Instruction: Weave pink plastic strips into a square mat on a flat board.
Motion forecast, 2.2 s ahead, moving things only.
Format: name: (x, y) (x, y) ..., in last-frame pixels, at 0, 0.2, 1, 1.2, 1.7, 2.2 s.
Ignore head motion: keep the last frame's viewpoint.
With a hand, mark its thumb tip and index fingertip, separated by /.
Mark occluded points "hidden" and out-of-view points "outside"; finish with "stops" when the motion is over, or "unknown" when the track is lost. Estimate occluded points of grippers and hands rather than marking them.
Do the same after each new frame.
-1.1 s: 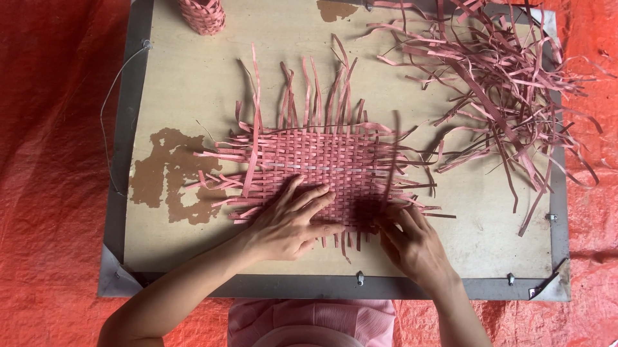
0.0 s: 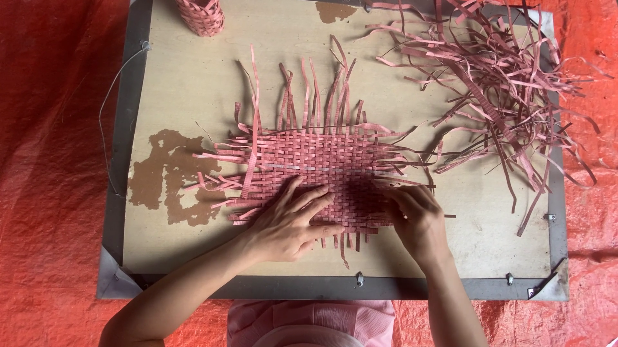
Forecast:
pink plastic strip: (394, 187) (389, 173) stops
right hand: (390, 198)/(386, 192) (404, 196)/(401, 191) (352, 245)/(347, 222) (354, 247)/(345, 233) (363, 244)/(354, 223) (380, 212)/(376, 204)

